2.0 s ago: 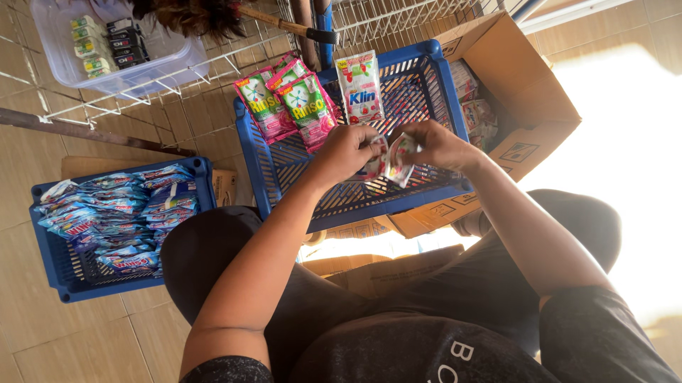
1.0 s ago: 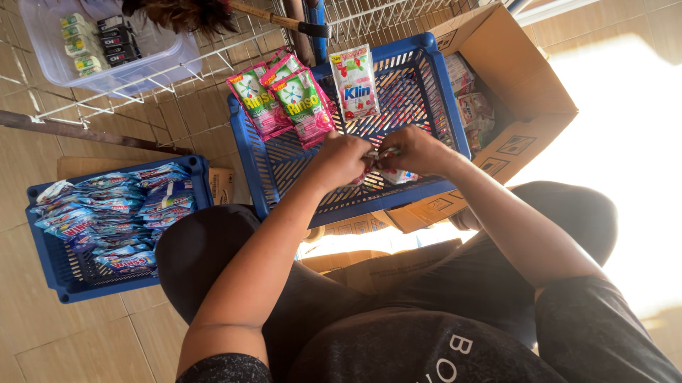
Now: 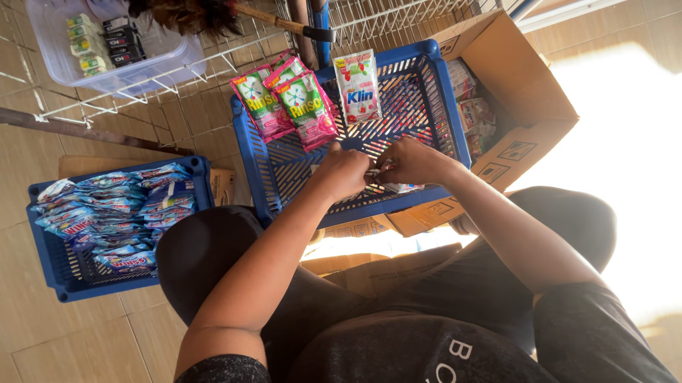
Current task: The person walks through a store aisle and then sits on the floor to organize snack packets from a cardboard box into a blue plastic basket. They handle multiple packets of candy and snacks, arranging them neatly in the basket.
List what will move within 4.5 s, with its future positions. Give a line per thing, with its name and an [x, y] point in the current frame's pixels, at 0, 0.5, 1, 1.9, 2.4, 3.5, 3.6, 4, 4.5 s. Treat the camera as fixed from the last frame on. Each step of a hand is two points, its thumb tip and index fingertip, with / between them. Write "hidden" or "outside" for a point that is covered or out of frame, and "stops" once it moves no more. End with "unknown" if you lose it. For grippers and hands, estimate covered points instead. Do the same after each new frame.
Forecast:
blue plastic basket: [352, 135] [352, 135] [352, 135] [352, 135] [352, 135] [356, 147] [361, 151] stops
white Klin sachet: [368, 179] [360, 177] [351, 138] [357, 116] [364, 119] [399, 156] [401, 155] [401, 146] [401, 162]
white Klin sachet: [402, 185] [400, 166] [421, 127] [412, 110] [373, 120] [403, 154] [405, 153] [406, 145] [405, 163]
white Klin sachet: [358, 88] [358, 88] [358, 88] [358, 88] [358, 88] [358, 88] [358, 88] [358, 88] [368, 108]
left hand: [362, 178]/[359, 177] [374, 160]/[374, 164] [347, 110]/[347, 116] [336, 106]/[351, 100] [345, 114]/[353, 105] [401, 215]/[399, 205] [402, 219]/[400, 208] [406, 221]/[403, 207] [394, 180]/[384, 173]
right hand: [379, 183]/[375, 172] [391, 160]/[387, 156] [423, 103]/[417, 102] [433, 112]/[429, 94] [386, 136]/[394, 128] [415, 149]/[411, 141] [415, 149]/[414, 137] [416, 138]/[416, 105] [378, 117]/[397, 91]

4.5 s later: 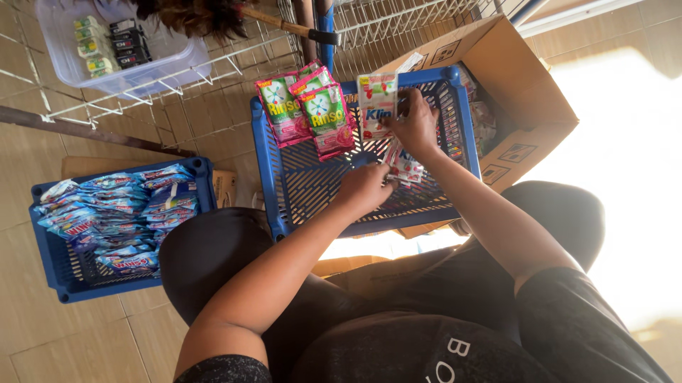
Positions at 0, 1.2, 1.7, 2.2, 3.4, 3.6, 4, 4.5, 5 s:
blue plastic basket: [365, 154] [365, 154] [364, 154] [369, 146] [351, 131] stops
white Klin sachet: [403, 164] hidden [381, 110] stops
white Klin sachet: [407, 165] hidden [408, 107] stops
white Klin sachet: [377, 106] [456, 155] [526, 124] [438, 117] [475, 138] [463, 166] [407, 158] [397, 134] [430, 127]
white Klin sachet: hidden hidden hidden hidden hidden hidden [353, 173] [322, 164] [323, 157]
left hand: [396, 182]/[386, 175] [355, 154]/[356, 141] [324, 147]/[322, 143] [310, 119]/[303, 107] [272, 112]/[213, 88] [341, 118]/[316, 83] [363, 161]/[362, 150] [367, 152]/[365, 137] [371, 154]/[373, 147]
right hand: [380, 119]/[399, 94] [384, 159]/[386, 147] [445, 125]/[448, 114] [445, 101]/[450, 100] [438, 101]/[426, 100] [428, 109]/[413, 106] [413, 113]/[401, 113] [417, 117]/[411, 120] [379, 166]/[376, 133]

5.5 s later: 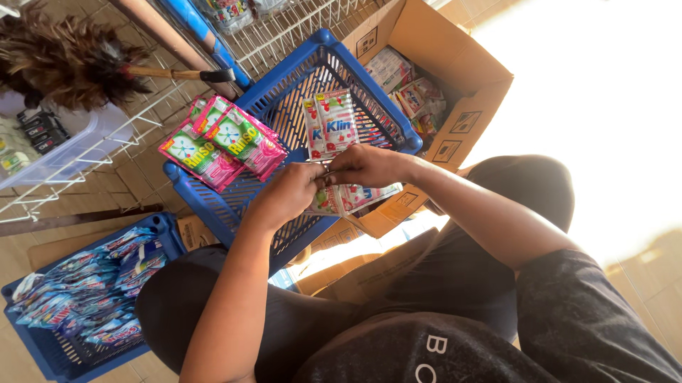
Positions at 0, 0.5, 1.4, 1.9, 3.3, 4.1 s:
white Klin sachet: [364, 193] [362, 179] [360, 181] [359, 183] [389, 176] [389, 137]
white Klin sachet: [326, 200] [333, 185] [319, 203] [341, 184] [348, 178] [308, 167]
left hand: [318, 181]/[324, 180] [336, 164]/[340, 158] [347, 195]/[351, 162] [341, 183]/[337, 189] [353, 179]/[356, 170] [305, 140]/[314, 141]
right hand: [333, 182]/[331, 181] [341, 160]/[337, 167] [353, 188]/[338, 168] [351, 178]/[348, 173] [363, 182]/[359, 174] [383, 129]/[374, 106]

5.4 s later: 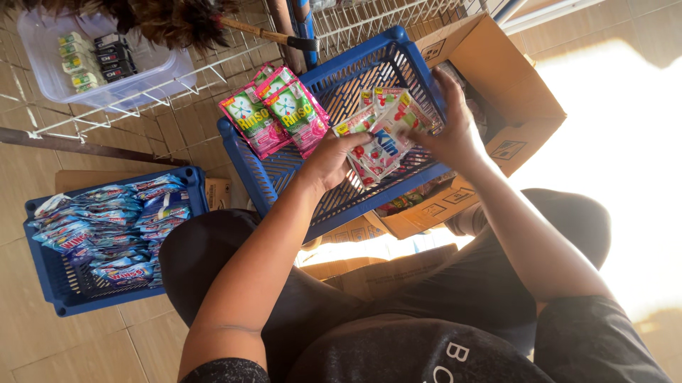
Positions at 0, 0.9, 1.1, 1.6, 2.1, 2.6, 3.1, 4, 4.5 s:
white Klin sachet: [368, 101] [367, 113] [368, 118] [363, 121] [365, 122] [360, 123] [359, 121] [357, 119] [348, 120]
white Klin sachet: [386, 99] [376, 109] [374, 119] [371, 122] [371, 123] [363, 124] [361, 123] [356, 119] [347, 120]
white Klin sachet: [392, 133] [387, 125] [382, 129] [379, 133] [381, 126] [371, 125] [369, 124] [364, 122] [356, 121]
white Klin sachet: [364, 149] [380, 125] [377, 128] [375, 131] [376, 127] [369, 125] [367, 124] [364, 121] [356, 120]
left hand: [371, 136]/[375, 121] [392, 147]/[371, 121] [388, 151]/[370, 128] [383, 150]/[368, 131] [378, 139]/[362, 123] [372, 134]/[350, 120] [371, 133]/[355, 123] [377, 129]/[352, 105] [354, 114]/[344, 106]
right hand: [403, 137]/[431, 82] [398, 113]/[393, 87] [381, 123]/[377, 79] [367, 130]/[369, 79] [372, 131]/[398, 117] [365, 133]/[383, 102] [362, 132]/[375, 102] [361, 132]/[360, 98] [352, 142]/[360, 103]

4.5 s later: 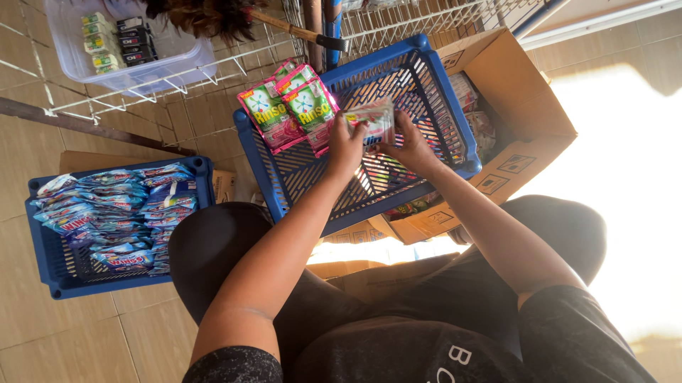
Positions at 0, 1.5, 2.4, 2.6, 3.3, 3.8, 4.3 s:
white Klin sachet: [370, 123] [366, 77] hidden hidden hidden hidden hidden
white Klin sachet: [370, 123] [366, 77] hidden hidden hidden hidden hidden
white Klin sachet: [370, 124] [364, 78] [371, 84] stops
white Klin sachet: [370, 123] [366, 77] hidden hidden hidden hidden hidden
long strip of Klin sachets: [481, 130] [481, 130] [481, 130] [481, 130] [480, 128] [478, 123] [535, 56]
left hand: [368, 118]/[358, 109] [283, 89]/[256, 87] [352, 140]/[317, 94] [366, 157]/[351, 113] [378, 169]/[374, 128] [377, 168]/[373, 128] [397, 155]/[393, 110]
right hand: [365, 145]/[377, 107] [371, 81]/[385, 47] [507, 95]/[534, 63] [487, 123]/[498, 116] [435, 133]/[456, 139] [481, 116]/[482, 117] [563, 64]/[555, 70]

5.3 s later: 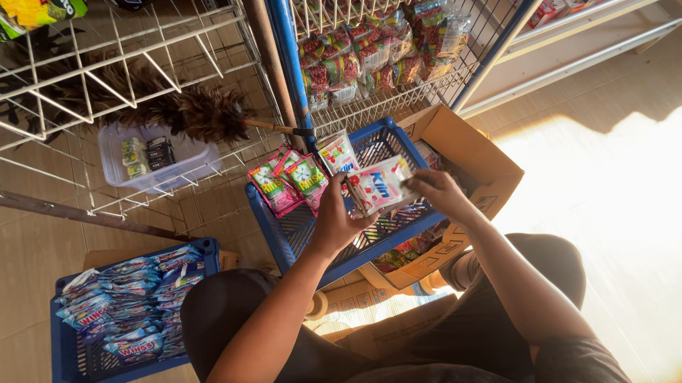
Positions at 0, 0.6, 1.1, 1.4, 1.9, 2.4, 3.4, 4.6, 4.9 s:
long strip of Klin sachets: [382, 186] [387, 212] [386, 226] [374, 212] [352, 191] [342, 184] [361, 232] [392, 218] [379, 203]
left hand: [380, 213]/[348, 173] [399, 244]/[381, 189] [379, 223]/[379, 216] [339, 200]/[341, 191] [269, 164]/[271, 158] [228, 156]/[231, 154] [391, 228]/[390, 204] [373, 231]/[371, 225] [371, 218]/[365, 207]
right hand: [410, 185]/[405, 183] [392, 213]/[389, 192] [396, 220]/[393, 210] [400, 221]/[391, 196] [424, 202]/[416, 190] [447, 197]/[440, 186] [383, 242]/[377, 233] [424, 199]/[421, 191] [412, 191]/[411, 168]

